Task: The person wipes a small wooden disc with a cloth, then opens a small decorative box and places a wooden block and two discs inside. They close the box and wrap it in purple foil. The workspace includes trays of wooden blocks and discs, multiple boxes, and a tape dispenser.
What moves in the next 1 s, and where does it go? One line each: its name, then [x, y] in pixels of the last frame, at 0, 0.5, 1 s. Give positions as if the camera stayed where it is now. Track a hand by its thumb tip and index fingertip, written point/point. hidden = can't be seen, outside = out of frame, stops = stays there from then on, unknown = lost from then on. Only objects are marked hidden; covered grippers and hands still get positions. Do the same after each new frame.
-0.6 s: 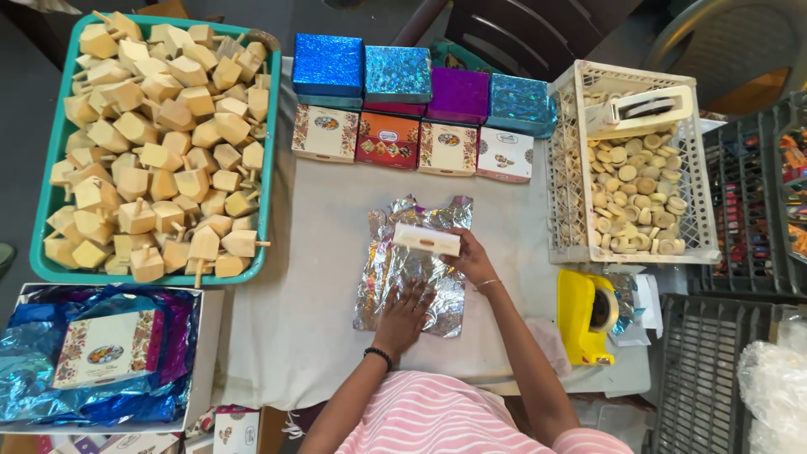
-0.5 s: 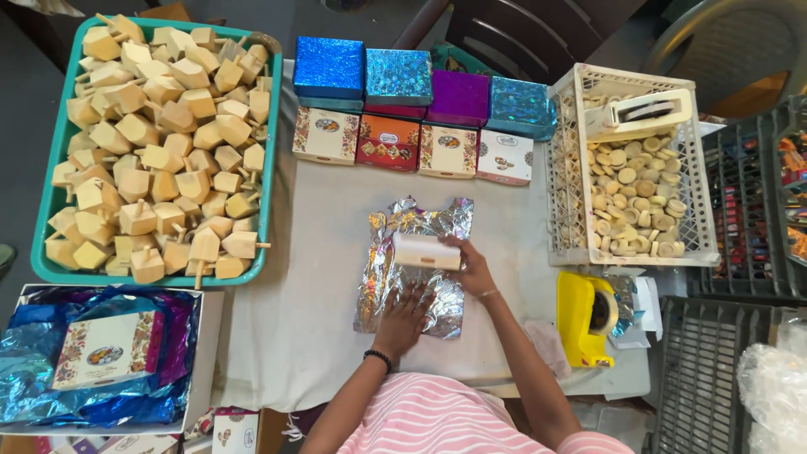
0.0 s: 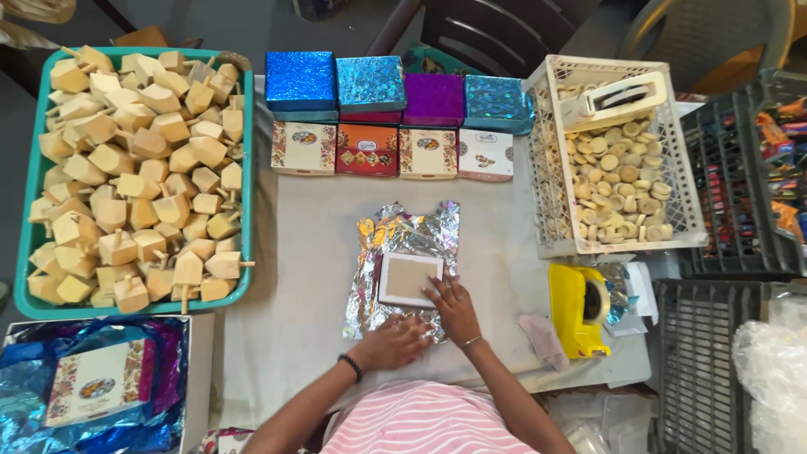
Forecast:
left hand: [419, 351]/[429, 334] [383, 217]/[391, 197] [388, 215]/[361, 194]
right hand: [440, 303]/[425, 286] [430, 317]/[424, 290] [430, 318]/[423, 290]

